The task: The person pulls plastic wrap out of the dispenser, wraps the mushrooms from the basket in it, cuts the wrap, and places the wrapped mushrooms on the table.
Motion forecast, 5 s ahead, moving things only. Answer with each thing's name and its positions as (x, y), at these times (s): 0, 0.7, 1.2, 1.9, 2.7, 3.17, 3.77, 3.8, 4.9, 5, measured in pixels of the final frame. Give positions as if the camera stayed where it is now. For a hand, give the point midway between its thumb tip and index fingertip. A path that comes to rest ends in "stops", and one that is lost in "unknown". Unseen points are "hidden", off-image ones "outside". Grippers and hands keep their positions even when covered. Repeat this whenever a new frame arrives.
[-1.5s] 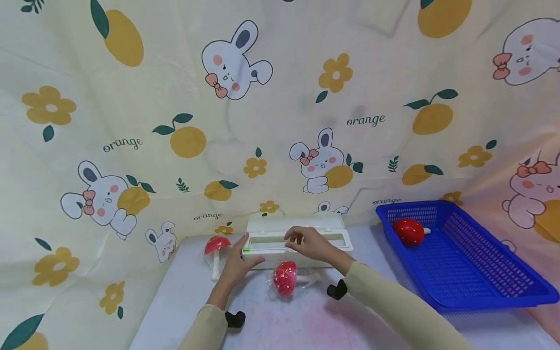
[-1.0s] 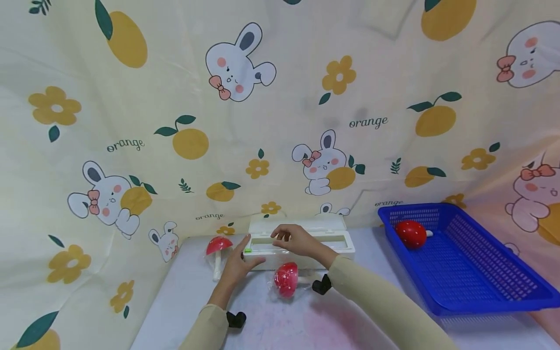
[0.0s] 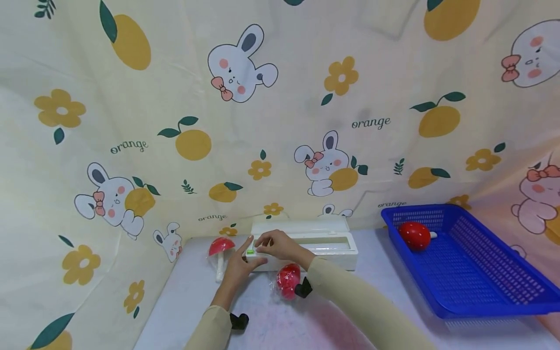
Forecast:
green cutter slider: (250, 251) (250, 253) (249, 254) (250, 253) (259, 252) (275, 251) (306, 251) (309, 250) (346, 250) (347, 250)
right hand: (262, 250) (259, 251) (257, 252) (259, 252) (268, 252) (283, 252) (316, 252) (317, 252) (354, 252) (356, 251)

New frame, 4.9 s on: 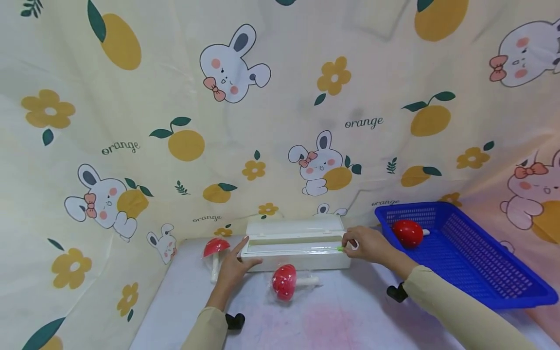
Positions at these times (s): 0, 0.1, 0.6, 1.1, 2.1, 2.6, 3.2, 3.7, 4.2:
left hand: (260, 247) (261, 246) (260, 247) (260, 248) (266, 261) (274, 270) (280, 282) (278, 277) (278, 276)
right hand: (348, 250) (350, 250) (355, 250) (349, 248) (340, 259) (328, 277) (314, 289) (311, 279) (307, 279)

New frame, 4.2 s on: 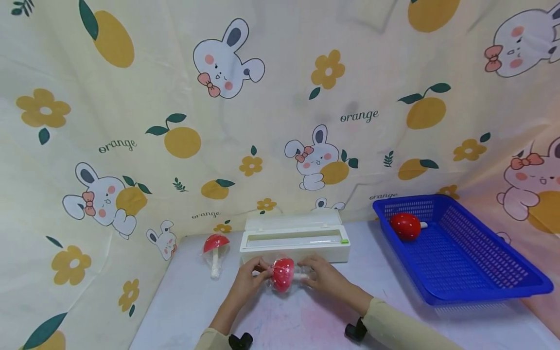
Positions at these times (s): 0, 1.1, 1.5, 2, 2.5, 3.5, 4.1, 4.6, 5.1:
plastic-wrapped red mushroom: (286, 274) (287, 265) (284, 269) (283, 270) (282, 269) (282, 265) (284, 264) stops
left hand: (277, 271) (281, 262) (277, 264) (275, 264) (274, 260) (272, 258) (278, 255) (278, 257) (280, 259)

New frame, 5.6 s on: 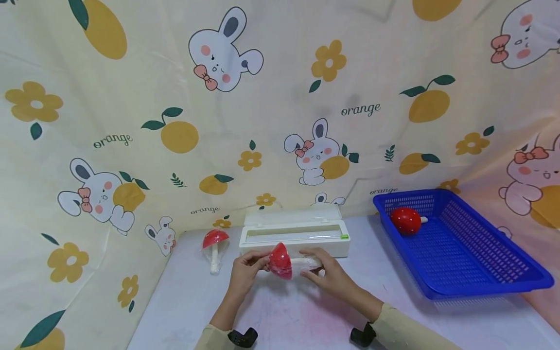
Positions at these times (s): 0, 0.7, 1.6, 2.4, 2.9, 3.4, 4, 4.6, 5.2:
plastic-wrapped red mushroom: (284, 262) (285, 260) (283, 257) (275, 252) (262, 251) (236, 252) (205, 248) (187, 254) (186, 259)
left hand: (274, 256) (274, 253) (272, 253) (272, 250) (259, 248) (234, 246) (202, 243) (186, 245) (186, 251)
right hand: (306, 262) (312, 264) (310, 262) (297, 271) (298, 272) (312, 261) (330, 243) (337, 231) (338, 234)

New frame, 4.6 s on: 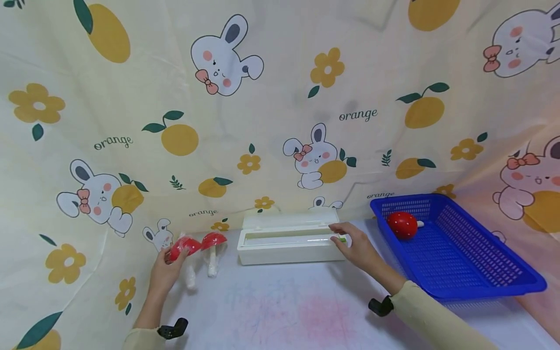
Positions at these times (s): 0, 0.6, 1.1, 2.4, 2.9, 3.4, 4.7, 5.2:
clear plastic wrap sheet: hidden hidden hidden (294, 240) (290, 240) (293, 238) (291, 230) (290, 225)
left hand: (184, 247) (184, 253) (184, 258) (213, 239) (251, 237) (264, 240) (256, 222) (254, 213)
right hand: (335, 234) (336, 237) (336, 242) (336, 236) (335, 231) (335, 228) (333, 221) (336, 211)

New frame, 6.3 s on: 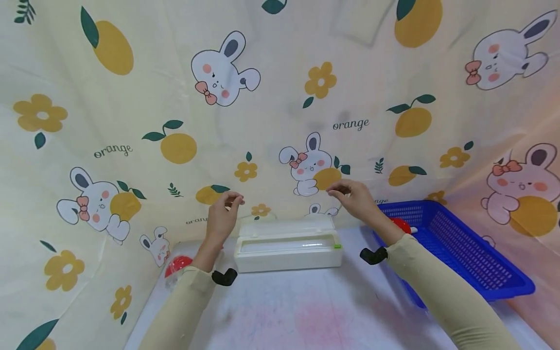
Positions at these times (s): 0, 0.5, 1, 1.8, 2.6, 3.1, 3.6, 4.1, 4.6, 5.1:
clear plastic wrap sheet: (286, 219) (286, 214) (286, 216) (285, 234) (286, 266) (291, 283) (291, 292) (291, 294) stops
left hand: (247, 198) (244, 190) (241, 194) (236, 224) (238, 275) (247, 310) (250, 335) (253, 336) (254, 324) (255, 327)
right hand: (333, 193) (336, 183) (337, 188) (340, 222) (342, 284) (350, 309) (347, 334) stops

